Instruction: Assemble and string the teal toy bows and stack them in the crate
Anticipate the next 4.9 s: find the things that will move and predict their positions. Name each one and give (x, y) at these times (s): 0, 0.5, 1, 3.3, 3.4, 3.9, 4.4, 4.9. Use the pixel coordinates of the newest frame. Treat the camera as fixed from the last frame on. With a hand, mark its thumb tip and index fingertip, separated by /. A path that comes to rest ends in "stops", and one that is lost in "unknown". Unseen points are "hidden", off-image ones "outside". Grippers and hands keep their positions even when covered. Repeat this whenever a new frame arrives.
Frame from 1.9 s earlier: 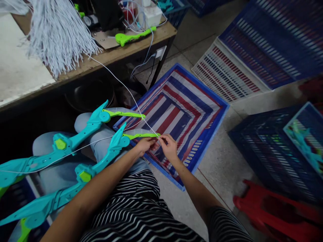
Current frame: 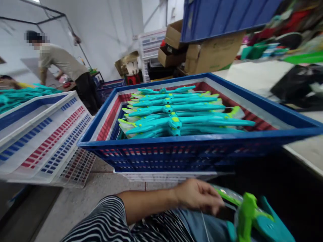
teal and green toy bow: (245, 225) outside outside hidden outside (245, 215) outside outside
left hand: (227, 202)/(220, 204) (251, 209)/(233, 203) (249, 204)/(235, 202) (243, 186)/(243, 184) (240, 181)/(243, 183) (269, 200)/(250, 195) (264, 200)/(255, 198) (246, 202)/(236, 201)

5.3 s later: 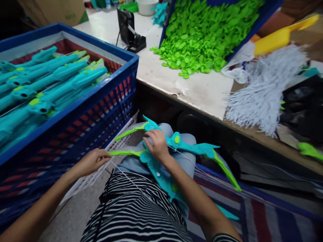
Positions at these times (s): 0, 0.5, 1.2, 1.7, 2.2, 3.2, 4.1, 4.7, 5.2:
teal and green toy bow: (172, 188) (177, 180) stops
teal and green toy bow: (176, 141) (180, 143) (179, 141) (183, 143) (179, 138) (178, 138) (171, 132) (179, 132) (181, 133)
left hand: (110, 155)/(112, 158) (153, 130)/(151, 130) (155, 128)/(154, 132) (153, 123)/(150, 126) (140, 114)/(137, 117) (139, 106)/(136, 109) (145, 112)/(144, 111) (148, 116)/(149, 120) (143, 115)/(140, 116)
right hand: (144, 137)/(145, 134) (162, 139)/(166, 134) (161, 138)/(164, 131) (165, 137)/(165, 131) (172, 137)/(170, 133) (171, 138)/(170, 133) (145, 112)/(143, 113) (152, 112)/(151, 116) (144, 117)/(142, 119)

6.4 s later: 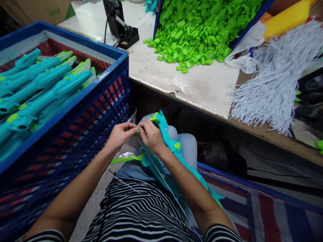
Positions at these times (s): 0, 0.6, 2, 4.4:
teal and green toy bow: (176, 147) (177, 156) (175, 63) hidden
left hand: (142, 129)/(138, 129) (140, 136)/(138, 138) unknown
right hand: (139, 127)/(137, 131) (161, 137)/(159, 134) (190, 134)/(207, 111) (191, 167)/(190, 166)

